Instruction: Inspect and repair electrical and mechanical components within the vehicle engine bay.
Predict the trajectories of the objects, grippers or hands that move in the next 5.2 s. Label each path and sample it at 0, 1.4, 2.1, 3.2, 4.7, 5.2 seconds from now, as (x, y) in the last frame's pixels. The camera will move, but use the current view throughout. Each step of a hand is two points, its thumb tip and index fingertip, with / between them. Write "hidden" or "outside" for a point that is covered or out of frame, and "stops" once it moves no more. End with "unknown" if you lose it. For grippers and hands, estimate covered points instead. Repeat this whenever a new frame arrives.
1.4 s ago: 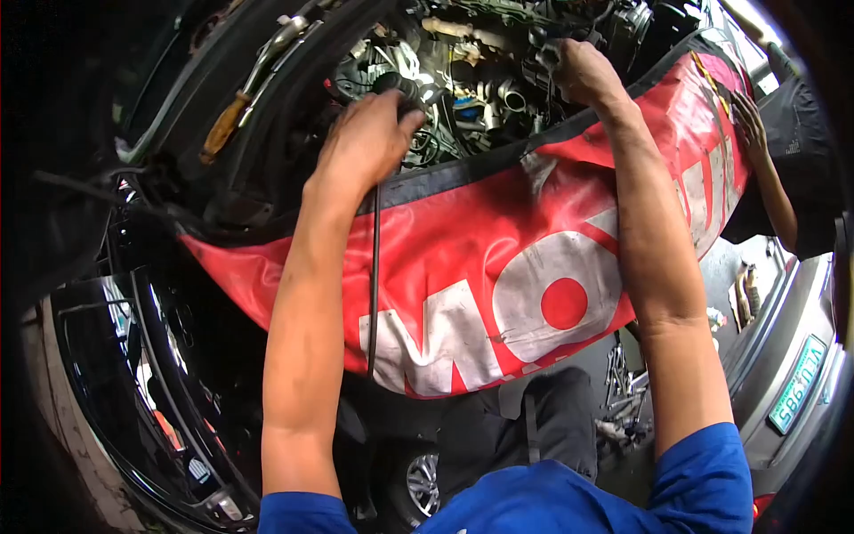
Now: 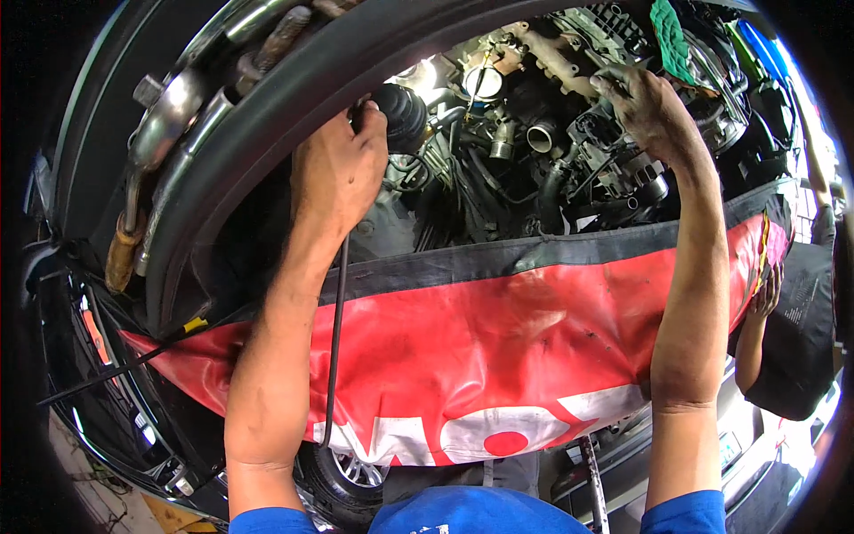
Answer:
left hand: (370, 104)/(371, 79) (574, 406)/(571, 359) (579, 404)/(575, 356) (583, 404)/(579, 361) (578, 402)/(576, 359) (576, 400)/(572, 357)
right hand: (603, 88)/(604, 73) (681, 60)/(683, 58) (710, 76)/(713, 81) unknown

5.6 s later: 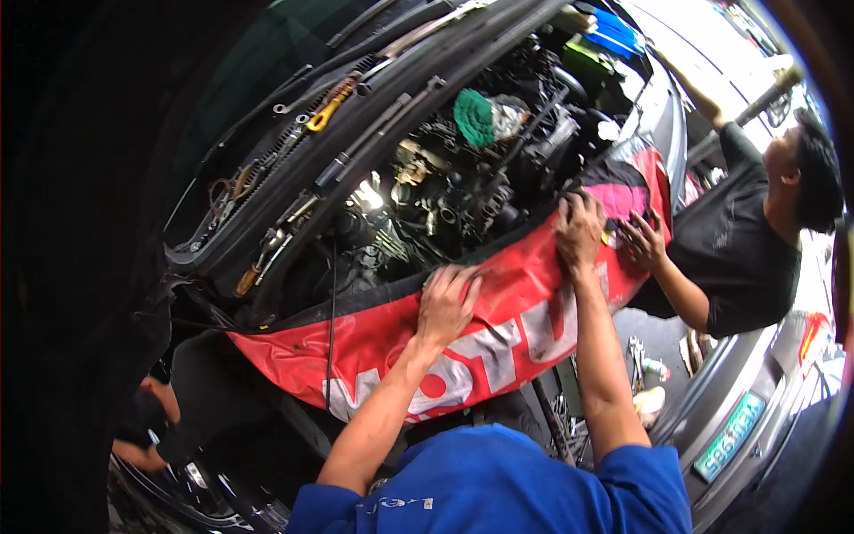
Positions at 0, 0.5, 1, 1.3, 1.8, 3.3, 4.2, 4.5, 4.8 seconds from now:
green, orange and red rag: (475, 117) (474, 107) (498, 141) (427, 307) (421, 409) hidden (537, 299) (552, 270) (564, 246)
left hand: (477, 282)/(473, 269) (489, 135)/(489, 129) (478, 159)/(485, 165) (375, 303)/(390, 279) (403, 437)/(424, 386) unknown
right hand: (566, 202)/(570, 196) (566, 205)/(570, 200) (565, 202)/(571, 198) (528, 225)/(542, 211) (434, 355)/(413, 348) (556, 321)/(561, 287) (507, 299)/(526, 270) (531, 271)/(554, 249) (537, 246)/(560, 222)

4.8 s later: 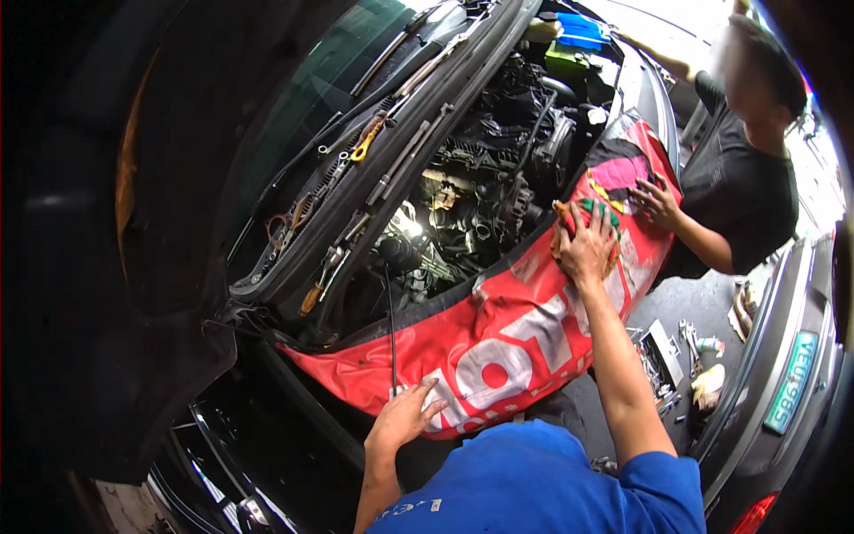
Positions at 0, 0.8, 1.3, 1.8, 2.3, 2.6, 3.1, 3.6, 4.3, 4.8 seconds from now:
green, orange and red rag: (584, 220) (585, 220) (583, 222) (583, 223) (584, 223) (585, 222) (583, 222) (583, 222) (611, 238) (576, 217)
small dark tool: hidden hidden hidden hidden hidden hidden (398, 10) (579, 1) (672, 82) hidden
left hand: (446, 402)/(434, 377) (429, 157)/(427, 141) (428, 77)/(411, 77) (421, 69)/(413, 69) (413, 58)/(408, 57) (427, 35)/(411, 30) (403, 6)/(400, 8) (590, 12)/(585, 13) (672, 87)/(676, 81) (652, 169)/(648, 150)

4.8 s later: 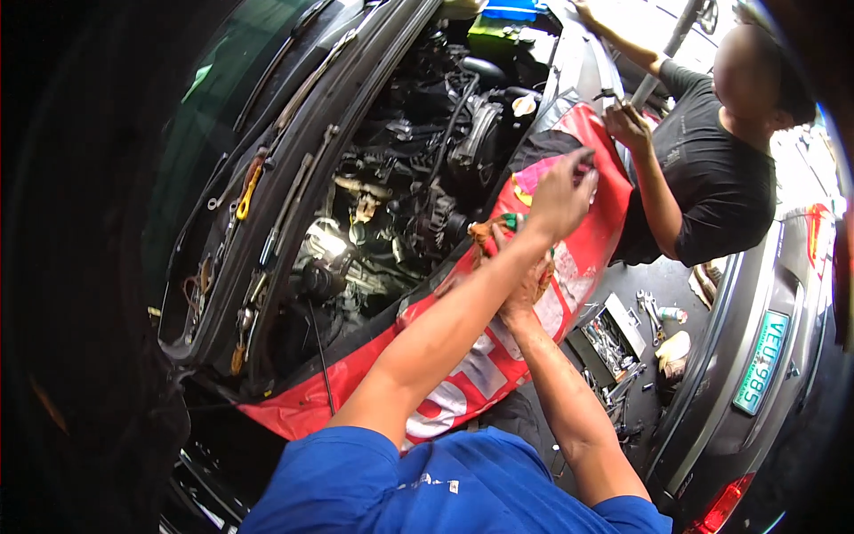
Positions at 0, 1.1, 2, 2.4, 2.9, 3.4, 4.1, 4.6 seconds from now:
green, orange and red rag: (499, 235) (500, 274) (511, 302) (515, 339) (528, 304) (535, 199) (543, 190) (542, 190)
left hand: (591, 179)/(587, 152) (409, 390)/(394, 373) (401, 385)/(388, 373) (401, 385)/(388, 372) (406, 387)/(396, 375) (407, 387)/(398, 376) (394, 378)/(391, 371) (255, 191)/(233, 182)
right hand: (482, 262)/(501, 228) (483, 288)/(486, 258) (469, 309)/(482, 283) (494, 355)/(505, 330) (536, 298)/(549, 275) (522, 207)/(536, 183) (530, 190)/(550, 173) (526, 192)/(545, 178)

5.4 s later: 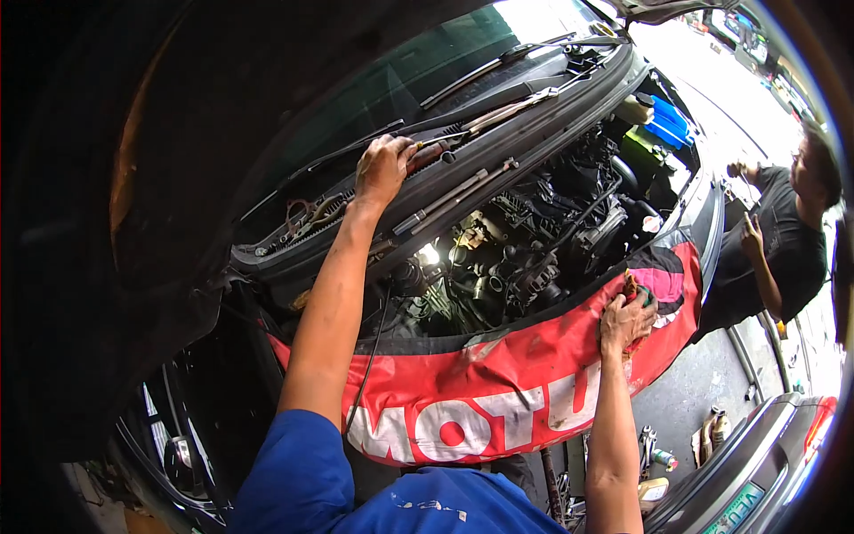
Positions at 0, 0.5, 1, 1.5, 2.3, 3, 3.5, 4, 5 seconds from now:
green, orange and red rag: (636, 295) (637, 295) (635, 295) (635, 296) (583, 346) stops
yellow-handled dipstick: (412, 148) (427, 157) (411, 170) stops
left hand: (411, 146)/(408, 142) (425, 164)/(427, 149) (406, 237)/(393, 211) (429, 416)/(424, 394) (430, 413)/(418, 390) (428, 413)/(419, 391) (429, 414)/(421, 393) (429, 414)/(421, 393) (379, 318)/(370, 296)
right hand: (626, 297)/(644, 290) (625, 298)/(643, 291) (623, 297)/(642, 292) (631, 290)/(649, 288) (563, 350)/(581, 327) stops

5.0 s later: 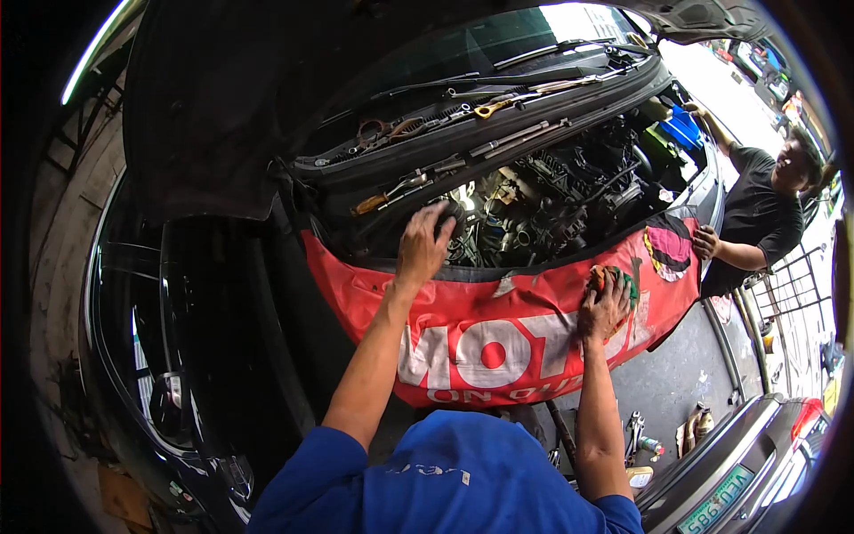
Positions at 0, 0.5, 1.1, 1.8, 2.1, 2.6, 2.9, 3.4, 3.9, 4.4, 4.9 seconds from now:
left hand: (451, 222)/(444, 202) (438, 203)/(433, 174) (436, 206)/(433, 176) (446, 200)/(433, 170) (544, 189)/(527, 145) (632, 205)/(639, 168) (578, 108)/(564, 86) (551, 89)/(536, 83) (546, 83)/(542, 67) (475, 295)/(459, 270) (489, 294)/(484, 278)

